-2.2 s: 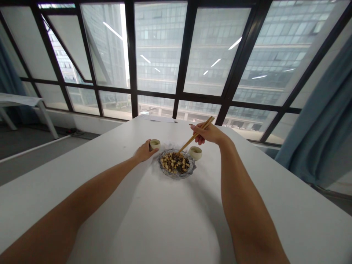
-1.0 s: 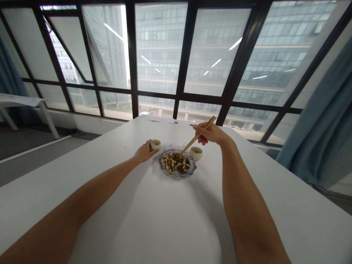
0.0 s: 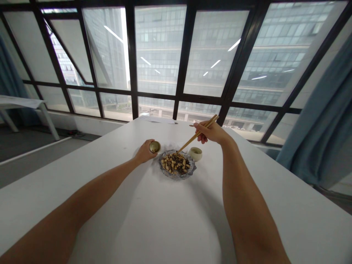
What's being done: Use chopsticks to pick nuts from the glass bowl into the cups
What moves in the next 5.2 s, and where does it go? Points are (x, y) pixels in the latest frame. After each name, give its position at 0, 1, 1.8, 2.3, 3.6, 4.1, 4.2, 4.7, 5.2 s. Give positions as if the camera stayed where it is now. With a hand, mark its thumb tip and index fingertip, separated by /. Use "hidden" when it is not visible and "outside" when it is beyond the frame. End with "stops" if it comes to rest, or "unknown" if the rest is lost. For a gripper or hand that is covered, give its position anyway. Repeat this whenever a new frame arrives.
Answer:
wooden chopsticks: (198, 133) (201, 133) (201, 132) (192, 132) (195, 143) (190, 139) (190, 139) (194, 138) (199, 137)
small clear plastic cup: (167, 146) (167, 146) (170, 143) (173, 141) (170, 145) stops
left hand: (156, 153)/(155, 141) (158, 149)/(153, 143) (172, 148)/(171, 136) (173, 147)/(174, 134) (160, 148)/(153, 139) stops
right hand: (191, 123)/(196, 133) (194, 122)/(200, 132) (194, 122)/(200, 131) (186, 125)/(192, 132) (186, 135)/(194, 142) (180, 135)/(188, 141) (181, 134)/(188, 140) (183, 131)/(191, 139) (189, 127)/(196, 138)

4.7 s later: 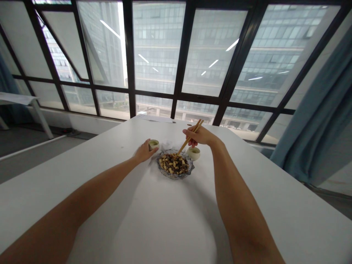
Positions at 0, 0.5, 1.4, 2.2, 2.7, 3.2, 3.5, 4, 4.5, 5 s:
wooden chopsticks: (190, 138) (195, 137) (196, 138) (195, 134) (195, 133) (198, 132) (200, 131) (193, 129) (192, 136) (188, 142)
left hand: (157, 148)/(151, 139) (157, 149)/(151, 140) (158, 152)/(153, 139) (156, 154)/(154, 142) (156, 151)/(150, 141) (161, 144)/(154, 138) (170, 147)/(167, 136) (169, 146)/(174, 132) (169, 147)/(168, 137) (156, 148)/(150, 139)
right hand: (180, 131)/(187, 139) (185, 128)/(192, 138) (186, 130)/(193, 139) (186, 125)/(192, 135) (188, 121)/(193, 132) (191, 121)/(196, 132) (193, 122)/(198, 132) (186, 121)/(189, 130) (184, 125)/(189, 136) (179, 139)/(189, 144)

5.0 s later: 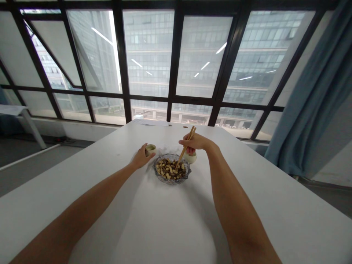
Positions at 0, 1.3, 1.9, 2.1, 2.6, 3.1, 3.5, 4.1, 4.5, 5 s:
wooden chopsticks: (185, 147) (185, 143) (183, 144) (184, 144) (184, 144) (189, 140) (191, 137) stops
right hand: (176, 143)/(186, 148) (178, 137)/(186, 145) (175, 137)/(184, 144) (175, 138)/(184, 145) (176, 139)/(184, 145) (182, 132)/(188, 140) (183, 127)/(189, 136) stops

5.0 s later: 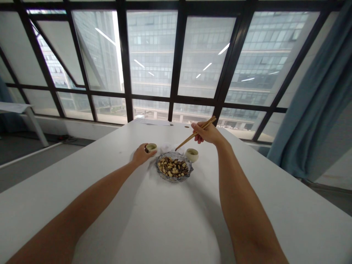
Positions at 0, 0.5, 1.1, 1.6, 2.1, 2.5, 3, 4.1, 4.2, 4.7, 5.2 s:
wooden chopsticks: (196, 133) (212, 129) (216, 133) (212, 138) (210, 131) (195, 149) (191, 140) (195, 136) stops
left hand: (155, 151)/(149, 145) (184, 150)/(180, 139) (195, 163)/(199, 147) (194, 160)/(197, 145) (177, 148)/(179, 141) (155, 146)/(150, 140) (155, 151)/(149, 144) (156, 152)/(149, 143) (156, 154)/(150, 143) (155, 157)/(154, 145) (155, 152)/(149, 145)
right hand: (189, 123)/(194, 133) (203, 121)/(210, 130) (207, 124)/(214, 134) (202, 132)/(211, 139) (203, 120)/(208, 132) (183, 143)/(194, 149) (184, 132)/(191, 140) (187, 126)/(193, 136) stops

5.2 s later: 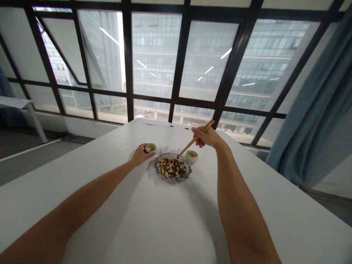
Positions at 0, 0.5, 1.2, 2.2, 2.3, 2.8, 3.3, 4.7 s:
wooden chopsticks: (196, 138) (196, 140) (194, 133) (185, 145) (188, 142) (188, 144) (187, 146) (193, 136)
left hand: (155, 152)/(149, 146) (162, 149)/(157, 139) (170, 150)/(171, 134) (161, 148)/(158, 140) (157, 151)/(153, 141) (156, 153)/(149, 144) (157, 153)/(150, 144) (156, 156)/(152, 146)
right hand: (189, 128)/(194, 138) (189, 129)/(195, 139) (190, 123)/(192, 133) (176, 139)/(183, 146) (180, 135)/(186, 143) (179, 137)/(187, 146) (176, 142)/(186, 148) (185, 128)/(190, 138)

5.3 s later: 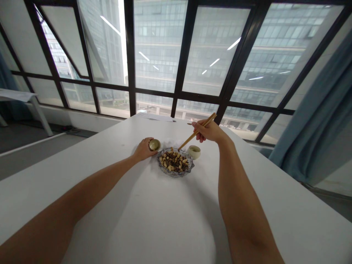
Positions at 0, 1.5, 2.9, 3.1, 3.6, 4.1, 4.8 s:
wooden chopsticks: (197, 131) (216, 132) (198, 137) (196, 135) (195, 136) (193, 141) (197, 137)
left hand: (156, 151)/(154, 139) (195, 158)/(201, 144) (157, 140)/(153, 133) (156, 144)/(148, 136) (158, 148)/(152, 138) stops
right hand: (188, 122)/(195, 132) (212, 124)/(214, 132) (190, 129)/(196, 139) (188, 129)/(193, 137) (188, 128)/(194, 137) (187, 140)/(194, 142) (190, 135)/(197, 138)

